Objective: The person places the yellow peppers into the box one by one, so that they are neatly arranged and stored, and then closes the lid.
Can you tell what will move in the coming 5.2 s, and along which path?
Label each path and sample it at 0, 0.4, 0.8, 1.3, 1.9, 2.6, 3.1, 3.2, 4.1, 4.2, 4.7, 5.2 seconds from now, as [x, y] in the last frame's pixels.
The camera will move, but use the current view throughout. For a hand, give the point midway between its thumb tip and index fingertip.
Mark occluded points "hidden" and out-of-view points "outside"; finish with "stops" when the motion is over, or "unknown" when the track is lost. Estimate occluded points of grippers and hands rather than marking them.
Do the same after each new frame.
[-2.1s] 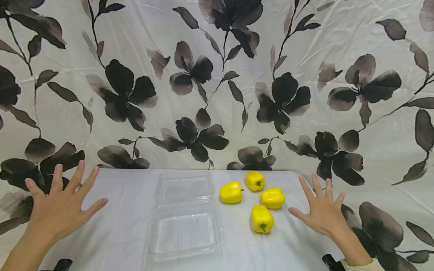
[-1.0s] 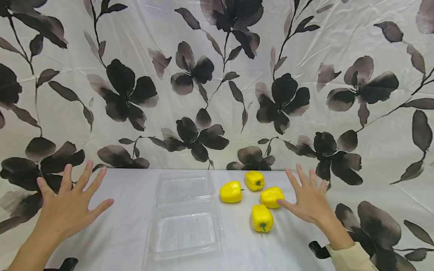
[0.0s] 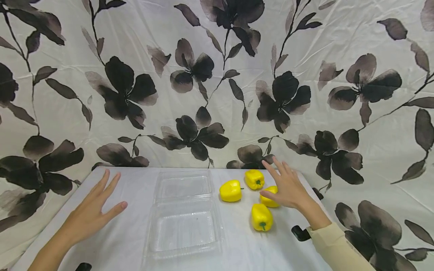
yellow bell pepper: [231, 191] [231, 191] [231, 191] [231, 191] [231, 191] [230, 191] [230, 191] [230, 191] [229, 182] [226, 183] [204, 190] [187, 200]
left hand: [119, 187] [126, 190] [133, 198] [142, 212] [148, 221] [151, 224] stops
right hand: [255, 176] [249, 174] [240, 174] [232, 178] [225, 186] [224, 190] [225, 191] [225, 191] [222, 182] [219, 183] [199, 190] [183, 200]

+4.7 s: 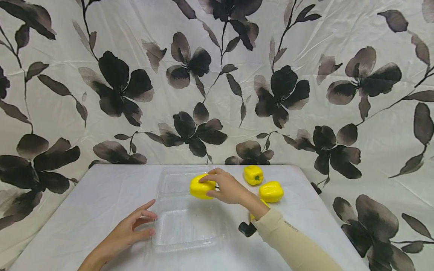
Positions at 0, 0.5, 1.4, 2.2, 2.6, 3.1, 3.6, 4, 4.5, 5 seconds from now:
yellow bell pepper: [203, 187] [185, 198] [175, 209] [171, 212] stops
right hand: [198, 187] [181, 198] [171, 209] [166, 212] [166, 213] [166, 213] [169, 211] [184, 201] [220, 191] [253, 185]

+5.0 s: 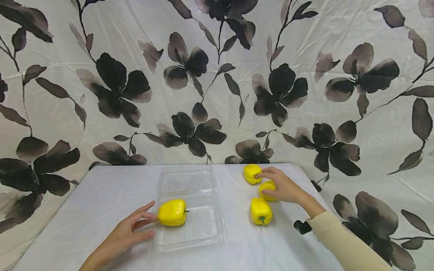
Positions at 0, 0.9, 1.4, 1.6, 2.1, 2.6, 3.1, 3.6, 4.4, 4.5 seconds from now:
yellow bell pepper: [269, 191] [271, 191] [270, 190] [270, 190] [271, 188] [262, 182] [246, 182] [225, 193] [199, 215] [196, 217]
right hand: [252, 184] [263, 190] [263, 191] [263, 191] [263, 188] [255, 181] [239, 181] [219, 192] [192, 214] [189, 216]

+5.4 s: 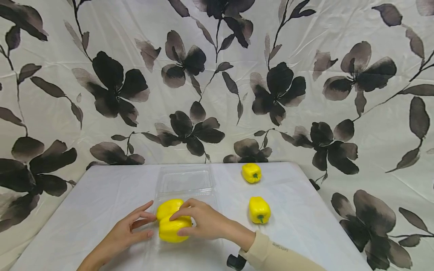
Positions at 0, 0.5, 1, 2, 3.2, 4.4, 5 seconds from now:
yellow bell pepper: [175, 229] [172, 230] [172, 232] stops
right hand: [169, 225] [166, 226] [165, 228] [166, 234] [163, 236] [171, 226] [198, 197]

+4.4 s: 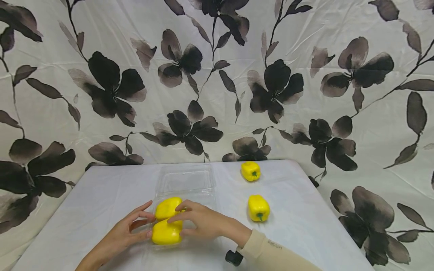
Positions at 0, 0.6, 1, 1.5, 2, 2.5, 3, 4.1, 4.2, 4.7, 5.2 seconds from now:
yellow bell pepper: [251, 171] [251, 171] [251, 171] [251, 171] [249, 171] [249, 171] [250, 172] [239, 170] [237, 172] [224, 179] [214, 185]
right hand: [170, 225] [196, 196] [217, 175] [234, 166] [240, 166] [240, 168] [241, 170] [233, 170] [231, 171] [220, 179] [212, 185]

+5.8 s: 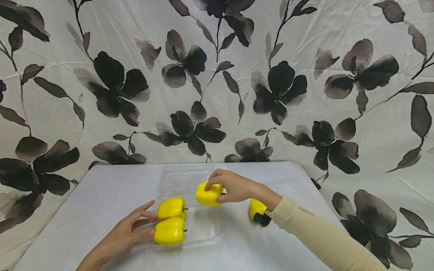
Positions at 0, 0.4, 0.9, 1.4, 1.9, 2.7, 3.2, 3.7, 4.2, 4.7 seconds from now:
yellow bell pepper: [209, 194] [203, 200] [201, 205] stops
right hand: [205, 194] [200, 200] [197, 205] [197, 206] [197, 207] [199, 207] [211, 201] [228, 201] [241, 201] [245, 203]

